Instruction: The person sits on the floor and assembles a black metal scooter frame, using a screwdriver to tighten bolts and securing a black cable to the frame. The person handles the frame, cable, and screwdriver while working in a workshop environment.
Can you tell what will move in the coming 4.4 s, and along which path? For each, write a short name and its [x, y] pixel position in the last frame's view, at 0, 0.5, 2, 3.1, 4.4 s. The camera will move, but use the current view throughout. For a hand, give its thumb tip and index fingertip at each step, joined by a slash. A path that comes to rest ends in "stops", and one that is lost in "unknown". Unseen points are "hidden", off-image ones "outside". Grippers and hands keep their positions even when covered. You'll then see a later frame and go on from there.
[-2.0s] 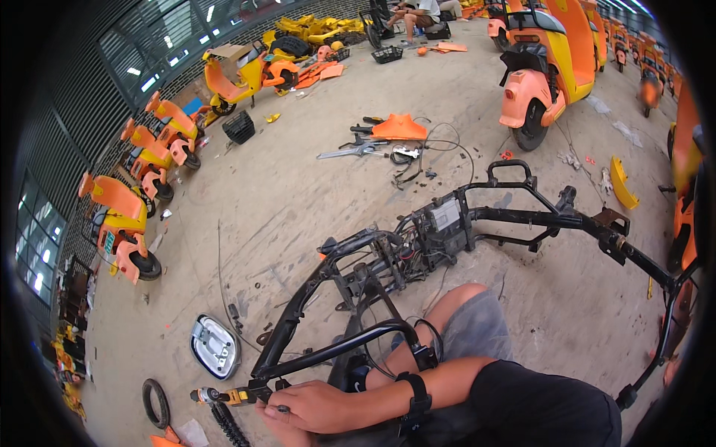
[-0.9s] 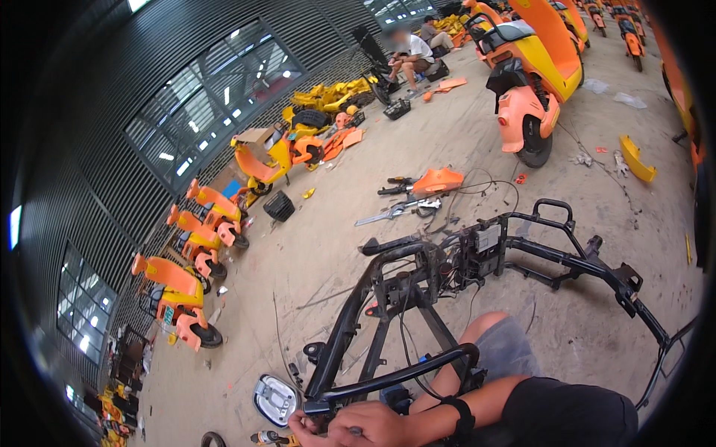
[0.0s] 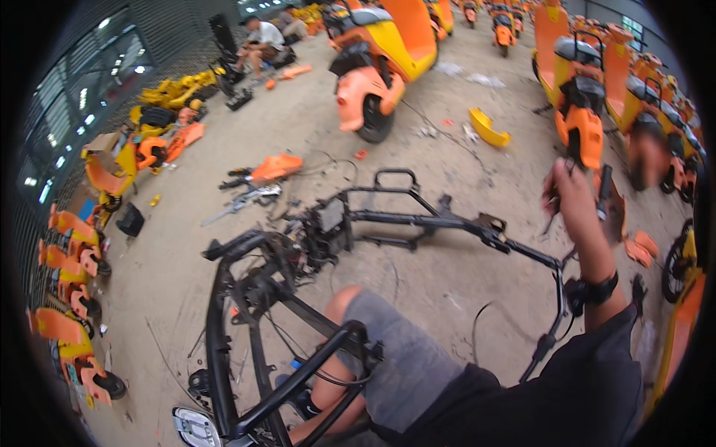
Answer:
black metal scooter frame: [302, 244] [297, 246] [271, 349] [266, 348] [283, 324]
left hand: [274, 444]/[235, 438] outside outside [217, 408]/[216, 405] [225, 439]/[225, 437]
right hand: [564, 162]/[556, 187] [581, 200]/[593, 204] [526, 31]/[537, 6] [211, 42]/[178, 27] [269, 363]/[256, 340]

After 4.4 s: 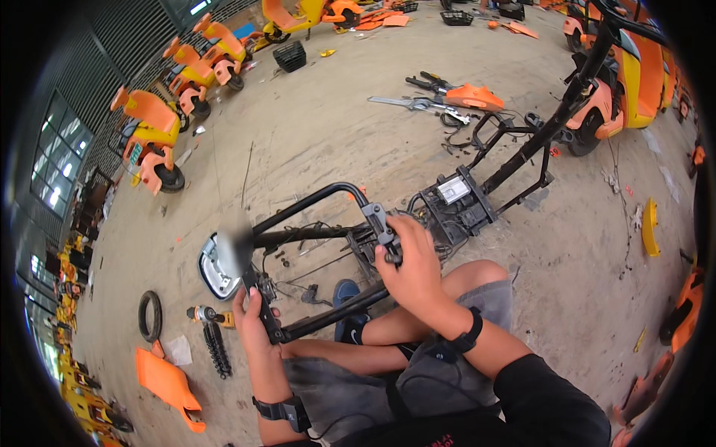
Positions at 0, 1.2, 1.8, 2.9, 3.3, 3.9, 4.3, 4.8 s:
black metal scooter frame: [423, 226] [394, 227] [388, 232] [390, 239] [390, 238] [395, 238] [388, 242] [385, 249]
metal ring wrench: hidden hidden hidden [347, 295] [321, 318] [296, 318] [295, 311] [274, 308]
left hand: [252, 287]/[250, 285] [263, 315]/[257, 308] [281, 326]/[261, 315] [295, 345]/[271, 333] [298, 338]/[265, 328] [299, 338]/[265, 328] [298, 335]/[265, 325] [301, 332]/[264, 321]
right hand: [382, 250]/[390, 220] [402, 239]/[406, 214] [403, 260]/[406, 237] [354, 268]/[356, 285] [325, 324]/[326, 318] [293, 321]/[289, 311] [299, 309]/[302, 307] [261, 310]/[268, 310]

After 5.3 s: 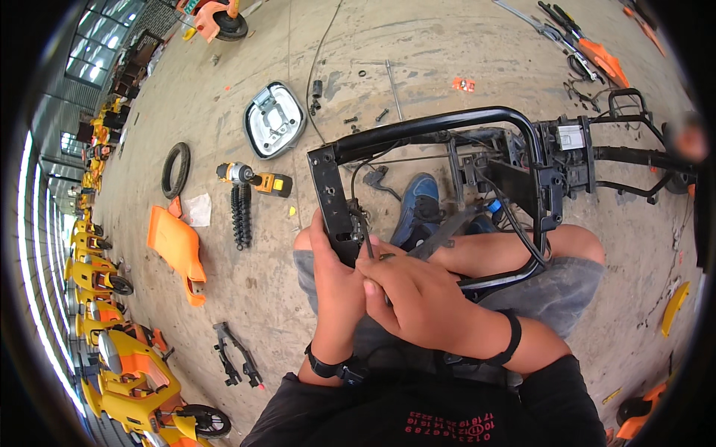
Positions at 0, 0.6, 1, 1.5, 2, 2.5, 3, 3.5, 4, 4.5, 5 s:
metal ring wrench: [368, 246] [388, 222] [378, 238] [368, 254] [386, 243] [349, 226] [372, 251] [363, 213] [352, 214] [374, 244] [376, 231]
left hand: [368, 242]/[321, 209] [365, 237]/[317, 210] [333, 237]/[321, 210] [371, 240]/[322, 216] [371, 238]/[342, 221] [358, 250]/[329, 228] [375, 245]/[347, 227] [370, 234]/[340, 217] [351, 231]/[337, 216] [373, 241]/[344, 218] [370, 240]/[340, 215]
right hand: [366, 283]/[365, 262] [390, 226]/[381, 215] [321, 241]/[339, 240] [385, 305]/[366, 270] [398, 255]/[403, 230] [330, 270]/[325, 248] [389, 301]/[377, 277] [367, 230]/[375, 224] [333, 262]/[347, 257] [395, 290]/[387, 258] [388, 256]/[382, 239]

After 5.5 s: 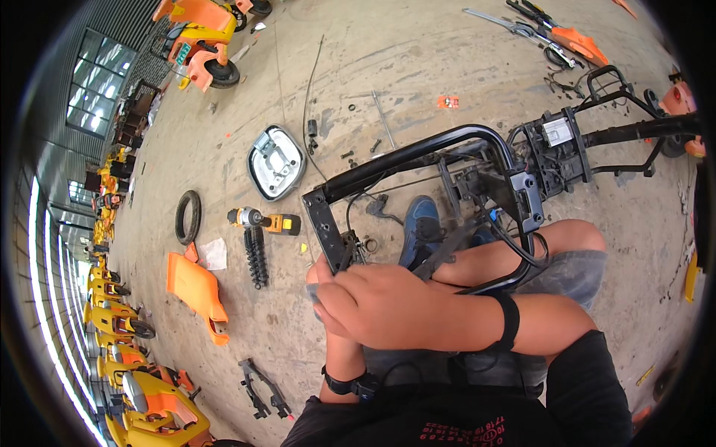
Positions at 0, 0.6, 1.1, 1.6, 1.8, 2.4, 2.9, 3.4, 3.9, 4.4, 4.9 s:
black metal scooter frame: [518, 164] [519, 165] [520, 164] [519, 164] [519, 165] [518, 163] [517, 166] [526, 166] [532, 179] [535, 192] [534, 190]
metal ring wrench: [346, 259] [372, 270] [386, 263] [371, 256] [362, 259] [363, 265] [364, 270] [387, 269] [382, 261] [381, 251] hidden
left hand: [342, 272]/[338, 253] [374, 268]/[346, 250] [376, 266]/[351, 248] [368, 265]/[344, 246] [371, 269]/[342, 247] [370, 253]/[340, 230] [376, 266]/[342, 245] [377, 265]/[345, 245] [373, 255]/[345, 240] [374, 237]/[344, 224] [373, 235]/[347, 224]
right hand: [328, 307]/[335, 297] [385, 310]/[379, 291] [399, 290]/[390, 273] [383, 280]/[374, 269] [374, 283]/[368, 275] [314, 258]/[312, 240] [375, 302]/[352, 277] [406, 296]/[394, 265] [397, 294]/[384, 271] [402, 277]/[394, 254] [401, 281]/[396, 268]

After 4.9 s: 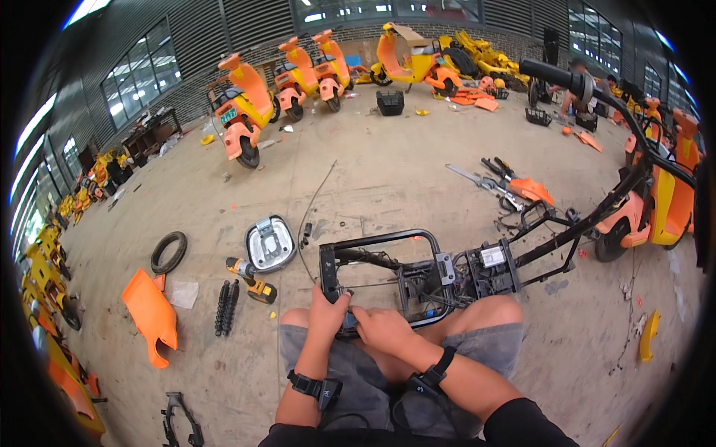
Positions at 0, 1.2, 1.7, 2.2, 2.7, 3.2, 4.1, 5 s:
black metal scooter frame: [459, 278] [449, 254] [451, 253] [456, 261] [454, 256] [453, 253] [442, 260] [445, 259]
left hand: [347, 294]/[329, 286] [347, 310]/[330, 298] [347, 307]/[319, 298] [335, 329]/[299, 325] [334, 335]/[311, 318] [345, 309]/[317, 303] [351, 303]/[329, 292] [349, 306]/[330, 294]
right hand: [361, 324]/[359, 314] [363, 349]/[350, 334] [356, 347]/[351, 335] [353, 363]/[344, 345] [356, 366]/[346, 345] [355, 351]/[347, 337] [379, 280]/[377, 280] [367, 297]/[369, 290]

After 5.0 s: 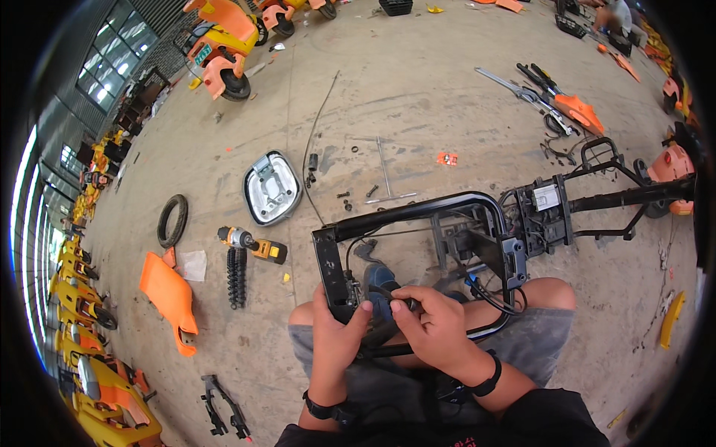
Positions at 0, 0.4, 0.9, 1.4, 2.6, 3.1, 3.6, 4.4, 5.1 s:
metal ring wrench: [392, 296] [392, 292] [390, 290] [376, 317] [359, 326] [358, 318] [358, 316] [359, 325] [360, 331]
left hand: [369, 303]/[343, 282] [370, 303]/[340, 280] [370, 301]/[340, 279] [366, 303]/[338, 279] [373, 303]/[338, 277] [372, 305]/[337, 272] [359, 309]/[321, 268] [362, 300]/[339, 273] [355, 303]/[328, 278]
right hand: [394, 305]/[397, 292] [396, 303]/[400, 289] [399, 307]/[402, 292] [379, 334]/[378, 318] [363, 364]/[357, 344] [364, 359]/[355, 344] [364, 360]/[358, 345] [364, 358]/[363, 347] [366, 349]/[364, 336]

